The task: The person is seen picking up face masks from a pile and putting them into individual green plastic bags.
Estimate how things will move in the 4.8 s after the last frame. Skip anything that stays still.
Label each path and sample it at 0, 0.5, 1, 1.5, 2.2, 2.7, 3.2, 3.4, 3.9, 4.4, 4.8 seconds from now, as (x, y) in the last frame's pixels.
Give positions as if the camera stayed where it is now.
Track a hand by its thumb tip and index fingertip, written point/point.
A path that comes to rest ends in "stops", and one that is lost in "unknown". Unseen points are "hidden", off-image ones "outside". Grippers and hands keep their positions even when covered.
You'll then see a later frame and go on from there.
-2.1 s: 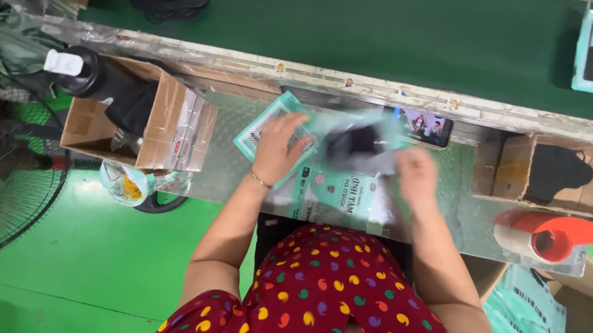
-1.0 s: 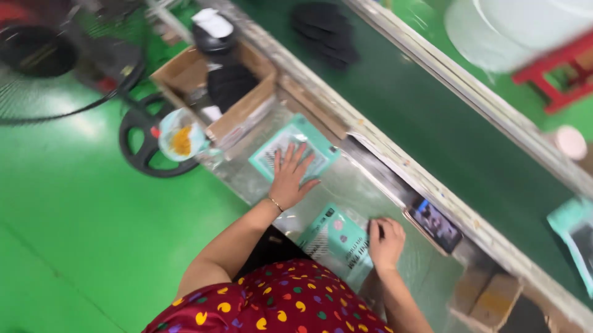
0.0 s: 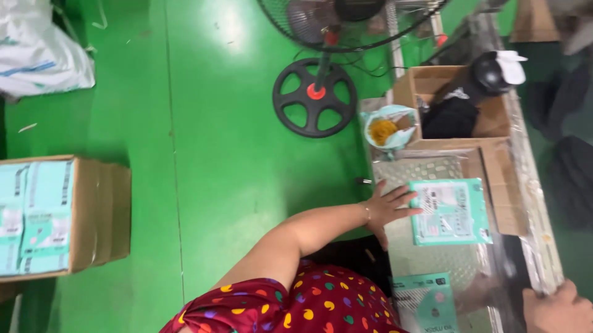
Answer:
green plastic mask bag: (449, 212) (449, 212) (449, 212) (449, 212) (449, 212) (449, 212) (449, 212) (453, 206) (466, 231) (500, 264) (495, 282)
stack of black face masks: (574, 180) (574, 180) (574, 180) (574, 180) outside outside outside outside outside outside outside
left hand: (381, 251)/(419, 210) (374, 258)/(412, 218) (376, 232)/(406, 190) (530, 180)/(571, 148) (485, 267)/(512, 286) (413, 310)/(474, 288) (408, 282)/(447, 286) (448, 208)/(463, 209) (447, 232)/(453, 228) (451, 274)/(464, 275) (436, 289)/(449, 297)
right hand: (528, 296)/(558, 293) (523, 298)/(551, 292) (510, 300)/(557, 292) (445, 314)/(469, 315) (478, 326)/outside (428, 309)/(487, 329) (413, 302)/(463, 308) (421, 305)/(448, 301) (439, 314)/(448, 300) (444, 313)/(450, 311) (445, 306)/(454, 302)

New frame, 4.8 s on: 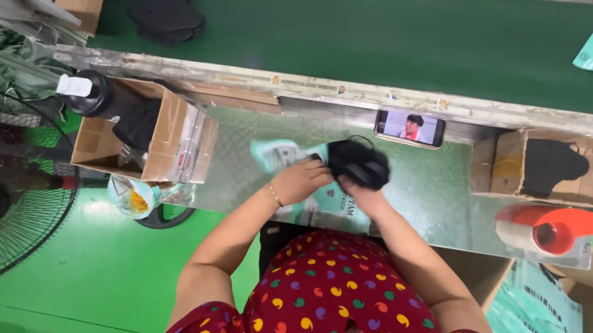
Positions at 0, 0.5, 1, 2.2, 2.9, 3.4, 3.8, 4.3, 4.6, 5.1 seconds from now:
green plastic mask bag: (292, 157) (299, 180) (313, 183) hidden hidden hidden hidden hidden hidden hidden
stack of black face masks: (358, 163) (334, 171) (323, 186) hidden hidden hidden hidden hidden hidden hidden
stack of empty green plastic bags: hidden hidden hidden (589, 316) (519, 309) (438, 243) (284, 117) (248, 180) (230, 162) (214, 157)
left hand: (318, 185)/(327, 178) (308, 155)/(307, 156) (324, 165)/(317, 163) (351, 185)/(354, 162) (343, 180)/(347, 159) (358, 187)/(362, 166) (342, 202)/(340, 157) (265, 171)/(284, 168) (229, 160)/(243, 157) (247, 144)/(238, 129)
right hand: (344, 176)/(345, 165) (331, 191)/(328, 176) (334, 192)/(336, 179) (578, 325)/(572, 321) (506, 269)/(501, 269) (471, 188)/(480, 186) (339, 192)/(339, 187) (283, 196)/(276, 189) (324, 224)/(326, 219) (324, 200)/(322, 195)

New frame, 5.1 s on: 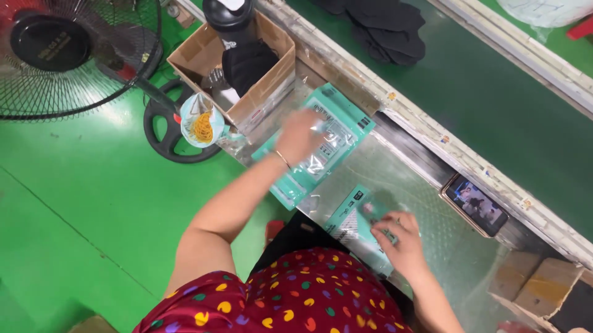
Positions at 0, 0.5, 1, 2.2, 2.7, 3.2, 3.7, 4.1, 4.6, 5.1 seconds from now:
stack of black face masks: (387, 30) (387, 30) (387, 30) (395, 211) (412, 210) (400, 215) (417, 207) (386, 205) (371, 211) (375, 213)
stack of empty green plastic bags: (315, 143) (328, 148) stops
green plastic mask bag: hidden hidden hidden hidden (315, 131) (330, 147) (361, 175) (365, 207) (368, 211) (373, 212)
left hand: (329, 142)/(329, 125) (256, 120)/(258, 115) (269, 93)/(255, 72) (366, 222)/(387, 172) (345, 148)/(352, 142) (347, 146)/(349, 143) (369, 204)/(380, 204) (382, 181)/(382, 181) (393, 203)/(390, 192) (393, 200)/(388, 195)
right hand: (374, 231)/(376, 226) (375, 207)/(377, 189) (396, 211)/(404, 196) (373, 221)/(419, 191) (392, 213)/(398, 196) (403, 213)/(410, 200) (380, 209)/(386, 197) (371, 219)/(372, 206) (386, 216)/(406, 190) (387, 206)/(390, 203)

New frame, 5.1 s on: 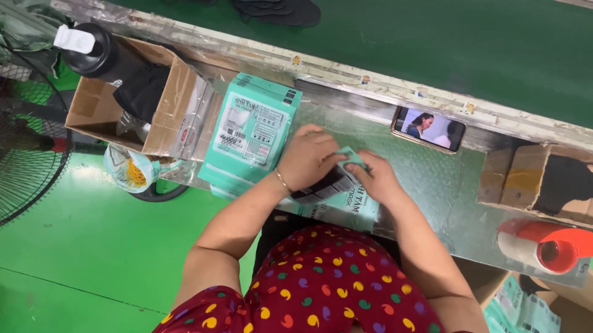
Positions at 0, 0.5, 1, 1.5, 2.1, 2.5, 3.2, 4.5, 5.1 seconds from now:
stack of black face masks: (324, 179) (445, 94) (544, 45) stops
green plastic mask bag: (327, 179) (441, 87) (543, 34) stops
stack of black face masks: (278, 11) (278, 11) (317, 17) (357, 178) (347, 163) (349, 169) (361, 163) (368, 160) (330, 186)
green plastic mask bag: hidden hidden hidden hidden hidden hidden (252, 123) (295, 144) (318, 182)
left hand: (343, 159)/(335, 156) (311, 60)/(301, 30) (307, 48)/(311, 39) (347, 194)/(348, 143) (334, 180)/(330, 130) (334, 172)/(340, 133) (271, 102)/(265, 89) (324, 175)/(334, 171) (338, 158)/(342, 162)
right hand: (347, 167)/(349, 162) (413, 149)/(409, 143) (385, 169)/(407, 151) (355, 186)/(374, 156) (348, 178)/(374, 137) (340, 190)/(361, 141) (358, 168)/(355, 153) (346, 170)/(348, 154) (333, 197)/(328, 181)

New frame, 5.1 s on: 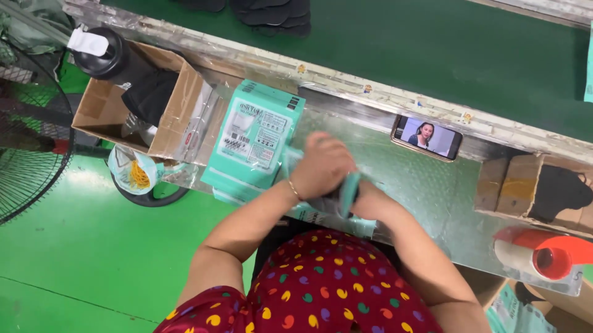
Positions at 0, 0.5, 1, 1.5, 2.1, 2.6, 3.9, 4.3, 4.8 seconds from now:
stack of black face masks: (334, 188) (325, 189) (333, 182) (563, 96) stops
green plastic mask bag: (322, 182) (331, 188) (337, 181) (559, 85) stops
stack of black face masks: (271, 16) (271, 16) (271, 16) (271, 16) (351, 51) (309, 116) (350, 180) (356, 181) (360, 180)
left hand: (343, 162)/(347, 165) (346, 165)/(340, 158) (342, 160)/(336, 155) (317, 34)/outside (311, 91)/(314, 59) (290, 140)/(291, 121) (327, 187)/(338, 160) (275, 115)/(274, 106) (274, 116)/(269, 111)
right hand: (338, 200)/(332, 185) (352, 177)/(365, 159) (356, 172)/(362, 171) (380, 171)/(385, 164) (387, 189)/(394, 155) (360, 222)/(398, 168) (343, 199)/(347, 175) (358, 192)/(354, 181) (355, 187)/(349, 173)

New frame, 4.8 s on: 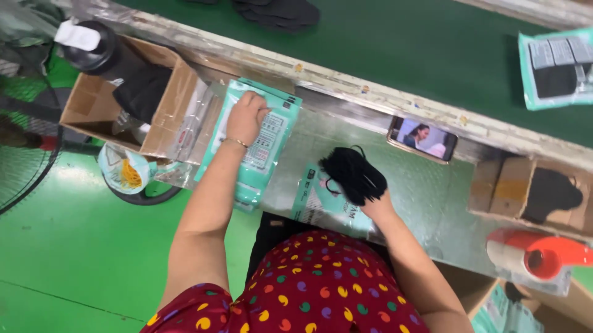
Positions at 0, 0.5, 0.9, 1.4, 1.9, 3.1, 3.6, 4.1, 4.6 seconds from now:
stack of black face masks: (355, 175) (370, 170) (358, 162) (321, 180) (314, 193) (479, 68) stops
green plastic mask bag: (254, 132) (296, 149) (314, 179) (320, 178) (320, 189) (475, 59) stops
stack of black face masks: (277, 14) (277, 14) (277, 14) (277, 14) (277, 14) (361, 168) (346, 172) (343, 175) (346, 181)
left hand: (268, 112)/(264, 107) (318, 180)/(328, 176) (320, 145)/(318, 141) (332, 155)/(329, 151) (339, 170)/(333, 162) (333, 161)/(354, 153) (330, 193)/(336, 146) (324, 188)/(325, 142) (279, 116)/(282, 106)
right hand: (348, 183)/(343, 169) (350, 178)/(352, 159) (356, 178)/(352, 169) (344, 187)/(347, 178) (348, 179)/(348, 173) (369, 169)/(382, 146) (343, 191)/(364, 162) (332, 197)/(341, 166) (344, 188)/(342, 171)

